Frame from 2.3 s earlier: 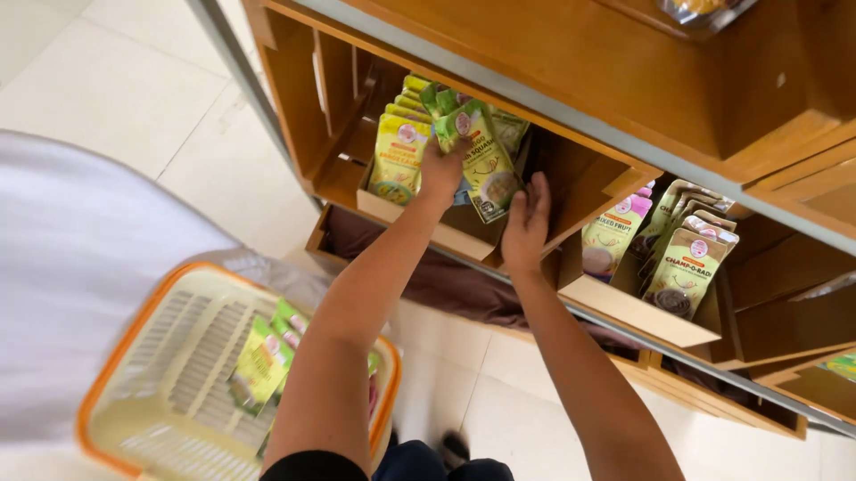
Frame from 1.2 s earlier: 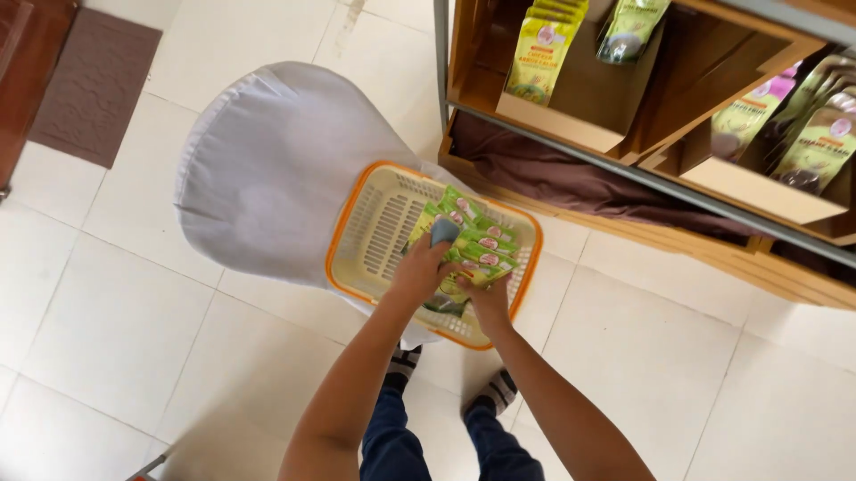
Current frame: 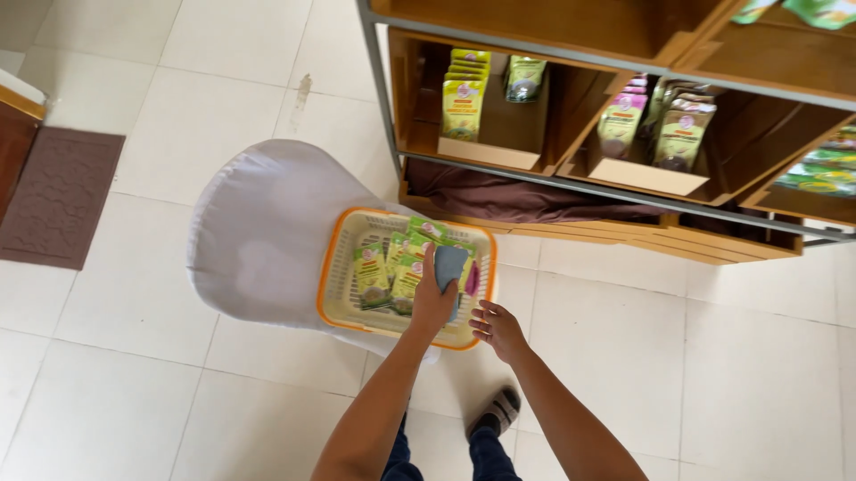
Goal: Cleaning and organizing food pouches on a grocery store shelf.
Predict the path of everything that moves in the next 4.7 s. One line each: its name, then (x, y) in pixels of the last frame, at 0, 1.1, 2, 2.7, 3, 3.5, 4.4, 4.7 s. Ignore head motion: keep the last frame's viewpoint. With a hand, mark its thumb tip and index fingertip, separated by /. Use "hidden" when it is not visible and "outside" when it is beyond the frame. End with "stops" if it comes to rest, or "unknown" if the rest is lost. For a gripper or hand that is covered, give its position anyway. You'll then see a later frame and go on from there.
small bunch of green food pouches: (524, 77) (524, 77) (524, 77) (526, 38) (531, 59) (503, 98) (475, 299) (456, 299)
blue cloth: (451, 269) (505, 169) (486, 35) (494, 60) (506, 34) (466, 92) (444, 289) (419, 279)
left hand: (453, 282)/(428, 244) (512, 169)/(514, 156) (508, 48)/(494, 47) (513, 26)/(502, 24) (521, 47)/(515, 38) (489, 97)/(482, 91) (464, 305)/(452, 307) (441, 297)/(429, 294)
right hand: (485, 312)/(479, 303) (547, 167)/(539, 157) (547, 94)/(561, 71) (538, 104)/(550, 79) (534, 111)/(543, 90) (538, 121)/(529, 114) (479, 297)/(480, 276) (461, 295)/(463, 294)

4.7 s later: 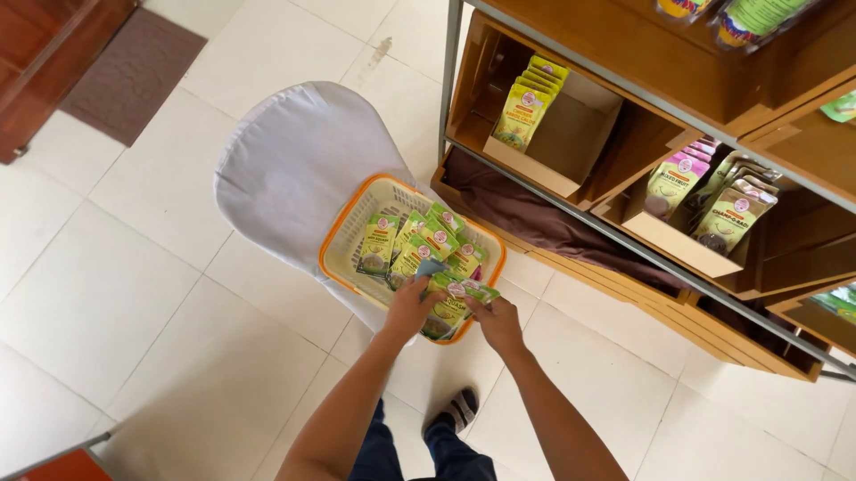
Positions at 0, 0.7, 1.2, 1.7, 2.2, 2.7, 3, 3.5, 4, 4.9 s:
small bunch of green food pouches: (459, 302) (403, 259) (400, 253) (392, 259) stops
blue cloth: (429, 270) (338, 213) (336, 229) (352, 277) (358, 304) (379, 349) (385, 343) (364, 338) (429, 376) (532, 330)
left hand: (444, 295)/(434, 288) (337, 231)/(348, 216) (329, 242)/(344, 230) (319, 284)/(333, 239) (339, 309)/(342, 266) (366, 351)/(386, 316) (358, 350)/(381, 304) (326, 346)/(352, 316) (401, 379)/(410, 367) (516, 348)/(516, 319)
right hand: (465, 300)/(468, 300) (413, 271)/(412, 270) (409, 268)/(416, 264) (371, 293)/(372, 281) (378, 334)/(394, 308) (401, 344)/(412, 325) (410, 343)/(427, 331) (389, 338)/(404, 332) (450, 388)/(463, 379) (570, 332)/(566, 321)

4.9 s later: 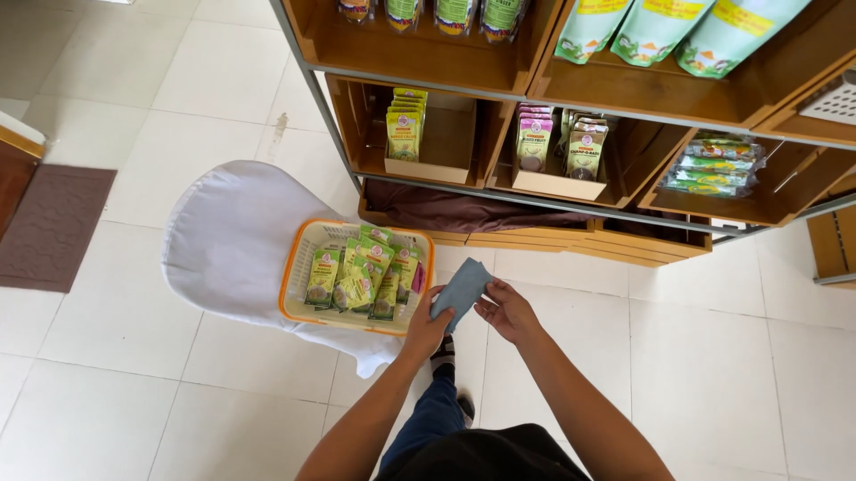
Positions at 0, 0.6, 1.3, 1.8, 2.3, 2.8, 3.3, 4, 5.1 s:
blue cloth: (461, 293) (458, 212) (458, 118) (453, 84) (478, 103) (437, 176) (443, 210) (412, 296) (380, 310)
left hand: (452, 309)/(446, 288) (441, 217)/(444, 198) (447, 123)/(452, 108) (444, 85)/(445, 80) (467, 116)/(475, 106) (418, 185)/(432, 178) (426, 224)/(434, 207) (414, 331)/(412, 311) (337, 339)/(347, 333)
right hand: (490, 282)/(485, 277) (487, 222)/(482, 218) (478, 158)/(482, 146) (472, 162)/(480, 143) (465, 164)/(474, 146) (460, 195)/(463, 185) (455, 251)/(450, 248) (425, 304)/(415, 307) (432, 275)/(432, 276)

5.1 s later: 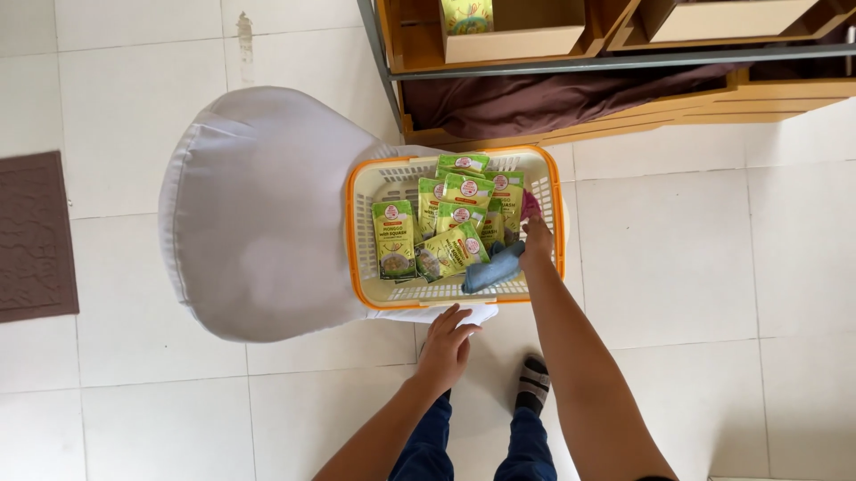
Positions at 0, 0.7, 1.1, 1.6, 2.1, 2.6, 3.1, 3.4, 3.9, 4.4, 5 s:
pink cloth: (530, 208) (575, 294) (638, 442) outside outside outside (488, 416) (476, 410) (397, 316) (382, 297) (337, 305)
left hand: (465, 339)/(478, 331) (531, 330)/(503, 277) (563, 365)/(558, 339) (669, 479)/(654, 431) outside/(715, 473) (604, 464)/(590, 394) (501, 437)/(448, 361) (490, 414)/(477, 353) (401, 302)/(411, 299) (386, 302)/(382, 283) (363, 305)/(346, 288)
right hand: (536, 217)/(531, 217) (638, 318)/(613, 271) (742, 456)/(686, 372) outside/(777, 430) outside/(752, 410) (637, 441)/(601, 388) (534, 344)/(498, 325) (526, 331)/(501, 321) (486, 272)/(480, 270) (455, 263)/(464, 252) (438, 251)/(435, 250)

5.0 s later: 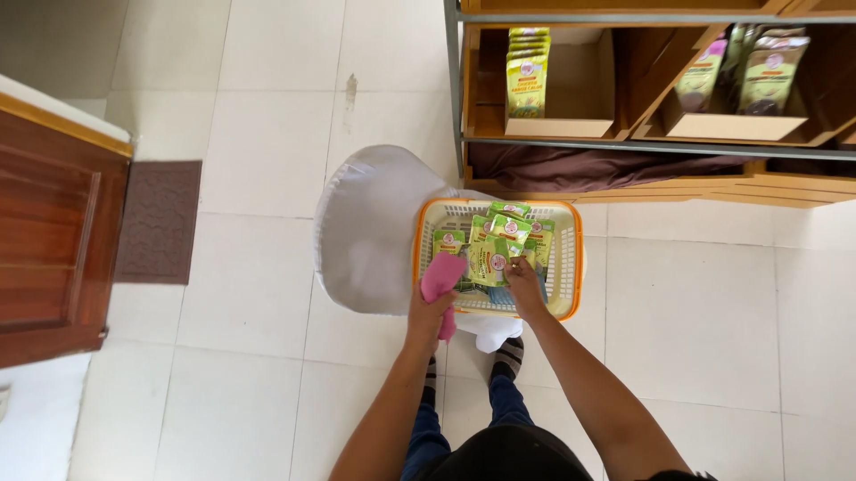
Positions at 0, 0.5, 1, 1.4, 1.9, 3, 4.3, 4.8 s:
green monggo with squash pouch: (487, 262) (492, 290) (542, 335) (583, 344) (618, 338) (613, 370) (559, 379) (590, 383)
pink cloth: (441, 286) (425, 282) (463, 319) (493, 337) (524, 364) (600, 399) (504, 379) (506, 395)
left hand: (453, 293)/(439, 280) (429, 286)/(445, 271) (470, 338)/(481, 299) (501, 354)/(515, 324) (536, 375)/(548, 345) (570, 429)/(613, 425) (499, 399)/(514, 364) (491, 428)/(513, 386)
right hand: (505, 265)/(502, 264) (549, 296)/(539, 299) (568, 334)/(563, 304) (626, 336)/(618, 306) (642, 356)/(603, 323) (688, 410)/(597, 341) (628, 403)/(537, 353) (645, 413)/(566, 355)

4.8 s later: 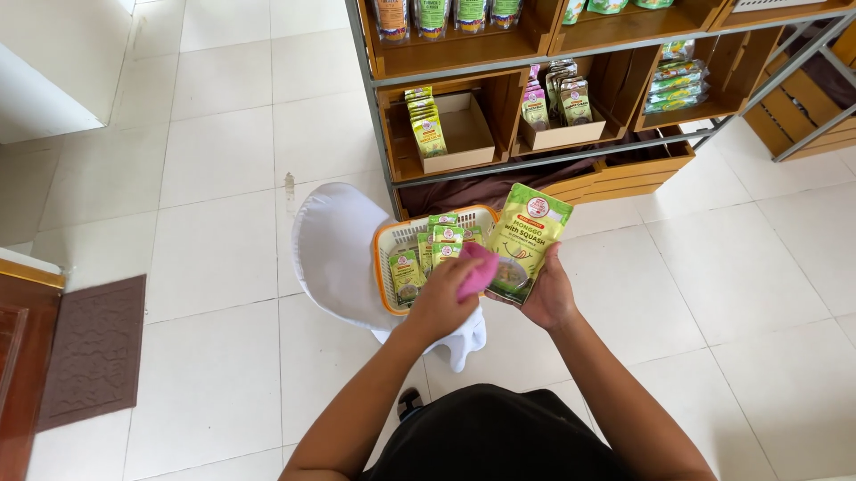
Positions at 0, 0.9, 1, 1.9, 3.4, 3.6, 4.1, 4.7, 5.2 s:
green monggo with squash pouch: (524, 243) (502, 266) (491, 273) (602, 288) (579, 165) (559, 150) (496, 125) (457, 82) (454, 81)
pink cloth: (476, 269) (463, 274) (467, 263) (582, 291) (541, 194) (530, 161) (489, 137) (456, 129) hidden
left hand: (473, 299)/(479, 260) (465, 296)/(466, 261) (464, 296)/(471, 262) (591, 294)/(584, 261) (546, 178)/(542, 177) (537, 156)/(528, 150) (495, 136)/(487, 129) (455, 105)/(451, 101) (456, 109)/(454, 104)
right hand: (558, 241)/(506, 236) (508, 259)/(483, 257) (493, 263)/(464, 268) (608, 277)/(589, 295) (592, 171)/(584, 178) (575, 151)/(565, 162) (505, 133)/(499, 141) (465, 85)/(461, 86) (462, 85)/(461, 84)

